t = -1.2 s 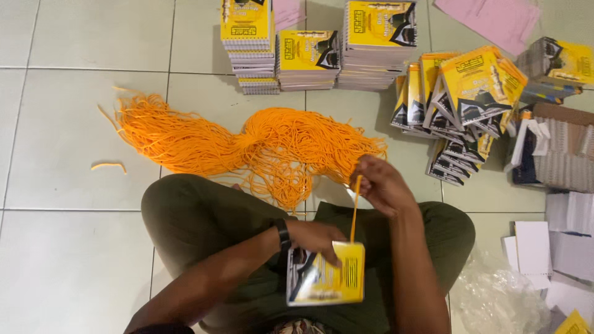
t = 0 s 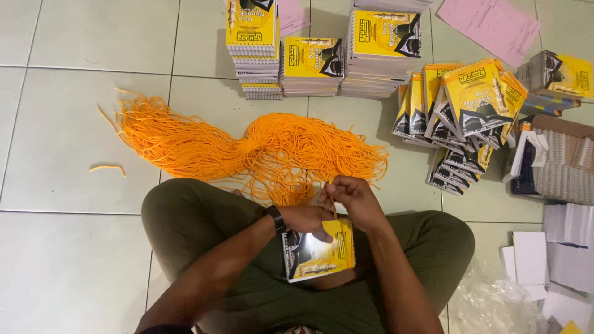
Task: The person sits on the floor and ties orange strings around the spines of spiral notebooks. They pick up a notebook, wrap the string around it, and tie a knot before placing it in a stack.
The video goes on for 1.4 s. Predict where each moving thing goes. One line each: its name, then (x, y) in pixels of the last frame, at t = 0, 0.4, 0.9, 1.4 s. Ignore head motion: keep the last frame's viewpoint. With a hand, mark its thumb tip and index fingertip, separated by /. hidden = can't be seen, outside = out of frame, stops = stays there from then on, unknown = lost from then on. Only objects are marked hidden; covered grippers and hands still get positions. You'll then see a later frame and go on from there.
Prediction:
yellow spiral notebook: (318, 250) (326, 193) (328, 185) (275, 157)
single orange string: (332, 204) (341, 168) (350, 160) (334, 167)
left hand: (329, 238)/(333, 232) (331, 179)/(331, 175) (325, 172)/(312, 159) (273, 147)/(271, 136)
right hand: (324, 184)/(326, 194) (354, 172)/(350, 173) (365, 166)/(365, 155) (367, 173)/(360, 181)

